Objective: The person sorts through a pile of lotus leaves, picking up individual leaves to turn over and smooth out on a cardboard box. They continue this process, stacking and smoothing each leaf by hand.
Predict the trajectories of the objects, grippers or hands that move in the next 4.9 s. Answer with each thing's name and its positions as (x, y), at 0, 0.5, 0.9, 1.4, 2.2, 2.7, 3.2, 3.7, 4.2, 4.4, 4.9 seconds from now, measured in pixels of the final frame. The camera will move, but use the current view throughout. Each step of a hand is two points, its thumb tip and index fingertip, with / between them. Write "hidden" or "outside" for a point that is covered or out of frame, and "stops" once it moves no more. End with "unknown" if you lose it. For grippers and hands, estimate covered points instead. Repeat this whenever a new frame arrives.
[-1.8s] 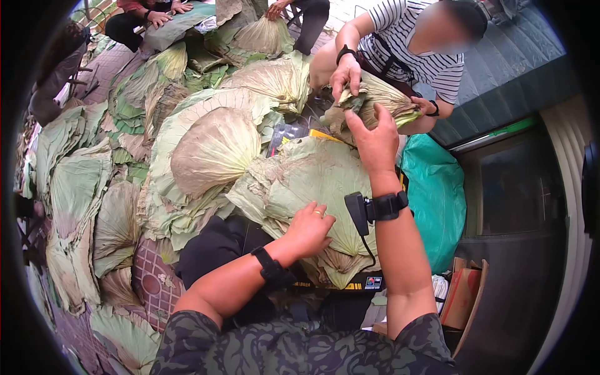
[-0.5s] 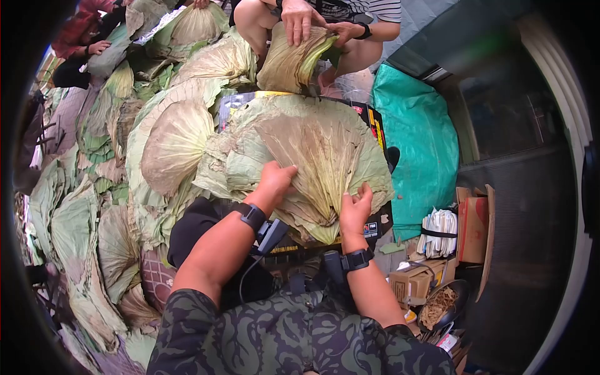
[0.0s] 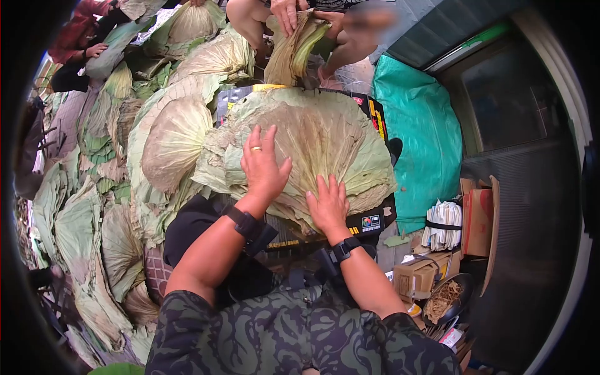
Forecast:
tan dried lotus leaf: hidden hidden hidden (259, 45) (282, 141) (304, 151) (299, 147) (176, 109) (176, 109) (176, 109) hidden
pale tan lotus leaf: hidden hidden hidden hidden hidden hidden hidden hidden (292, 43) (306, 44) (323, 150)
left hand: (286, 155)/(267, 128) (290, 193)/(286, 165) (301, 173)/(293, 150) (287, 174)/(281, 154) (288, 149)/(291, 144) (285, 158)/(274, 145) (270, 146)/(236, 126) (298, 187)/(299, 164) (290, 170)/(286, 150) (288, 142)/(284, 132) (289, 152)/(290, 145)
right hand: (309, 195)/(321, 177) (307, 196)/(321, 178) (317, 182)/(330, 166) (282, 38)/(297, 41) (352, 190)/(351, 188) (359, 203)/(358, 209) (307, 202)/(319, 179) (314, 153)/(329, 141) (289, 48)/(293, 49) (327, 64)/(321, 63) (348, 192)/(348, 186)

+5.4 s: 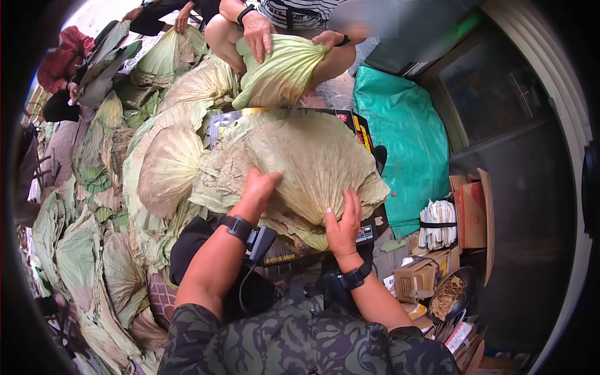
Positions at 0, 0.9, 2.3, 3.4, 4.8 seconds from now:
pale tan lotus leaf: (311, 167) (284, 162) hidden hidden hidden
large green lotus leaf with brown patch: (279, 73) (279, 73) (299, 159) (290, 162) (290, 162)
left hand: (281, 172)/(275, 167) (281, 185)/(273, 165) (265, 192)/(257, 193) (272, 231)/(270, 237) (277, 238)/(278, 238)
right hand: (329, 210)/(346, 190) (312, 113)/(312, 114) (341, 210)/(355, 199) (303, 233)/(309, 203) (451, 171)/(494, 114)

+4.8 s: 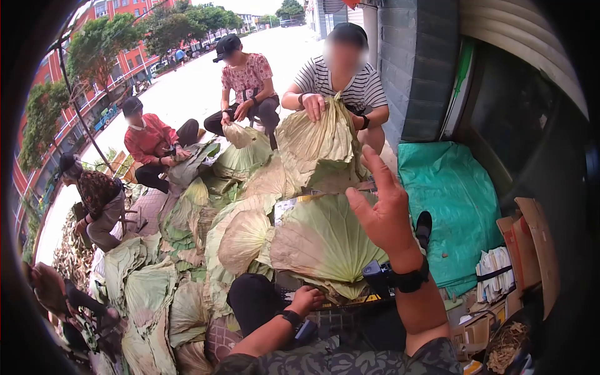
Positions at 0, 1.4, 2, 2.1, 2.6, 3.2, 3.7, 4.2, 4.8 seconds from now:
small brown lotus leaf: hidden hidden hidden hidden (300, 181) (304, 176) (337, 233) (342, 232) (328, 233)
left hand: (318, 289)/(320, 290) (318, 286)/(321, 286) (325, 284)/(323, 285) (322, 284)/(320, 284) (324, 256)/(321, 256) (322, 242)/(323, 241) (327, 238)/(328, 237) (330, 245)/(328, 241) (331, 263)/(331, 253)
right hand: (350, 194)/(368, 149) (340, 281)/(348, 261) (340, 279)/(349, 259) (340, 279)/(348, 258) (340, 273)/(348, 252) (305, 181)/(314, 179) (347, 252)/(351, 254) (334, 265)/(341, 247) (338, 269)/(341, 249)

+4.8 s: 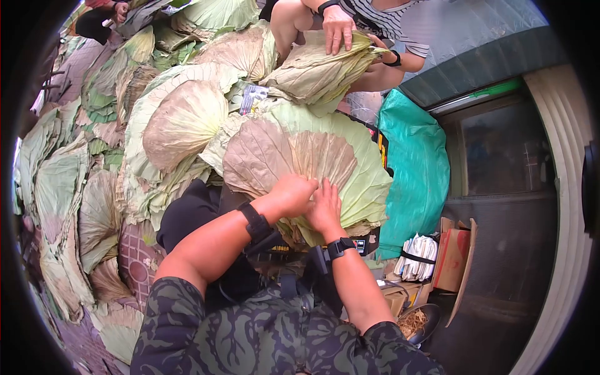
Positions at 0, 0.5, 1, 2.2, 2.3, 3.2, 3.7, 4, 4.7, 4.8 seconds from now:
left hand: (309, 203)/(311, 187) (301, 207)/(300, 192) (306, 160)/(300, 138) (312, 164)/(313, 157) (312, 169)/(310, 165) (312, 173)/(314, 149) (309, 198)/(312, 183) (308, 201)/(310, 186) stops
right hand: (306, 205)/(316, 180) (302, 201)/(317, 179) (320, 68)/(350, 47) (355, 191)/(364, 183) (351, 195)/(363, 191) (311, 195)/(324, 177) stops

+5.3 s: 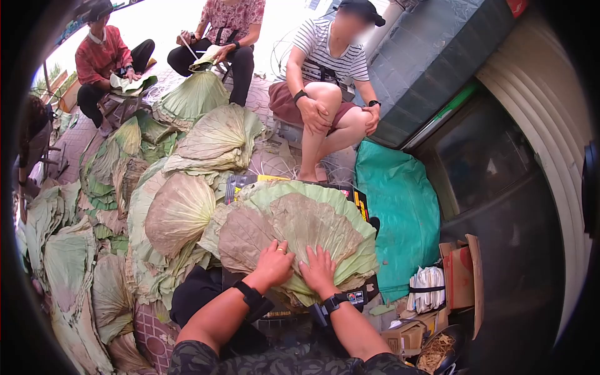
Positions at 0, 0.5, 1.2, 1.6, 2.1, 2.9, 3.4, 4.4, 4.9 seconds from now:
left hand: (289, 270)/(292, 254) (287, 272)/(290, 256) (280, 276)/(285, 259) (280, 279)/(283, 262) (275, 297)/(279, 273) (278, 298)/(279, 275) (280, 298)/(280, 275) (283, 292)/(281, 285) (315, 246)/(315, 238)
right hand: (300, 264)/(309, 247) (299, 264)/(309, 247) (300, 268)/(310, 252) (300, 282)/(312, 264) (306, 290)/(315, 267) (304, 298)/(313, 269) (307, 297)/(313, 268) (320, 283)/(320, 260) (292, 327)/(282, 310)

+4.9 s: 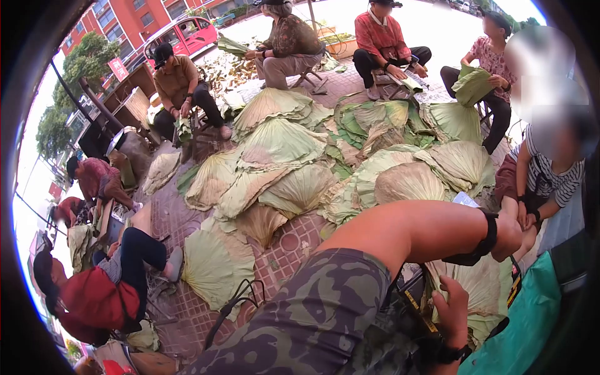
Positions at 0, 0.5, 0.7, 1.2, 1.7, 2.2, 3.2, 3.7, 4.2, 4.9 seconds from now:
left hand: (497, 251)/(499, 249) (510, 316)/(512, 312) (501, 358)/(503, 354) outside outside unknown
right hand: (436, 295)/(444, 278) (422, 281)/(427, 261) (437, 277)/(445, 256) (422, 271)/(424, 251) (416, 269)/(417, 247) (415, 273)/(415, 252) (446, 298)/(461, 290) unknown

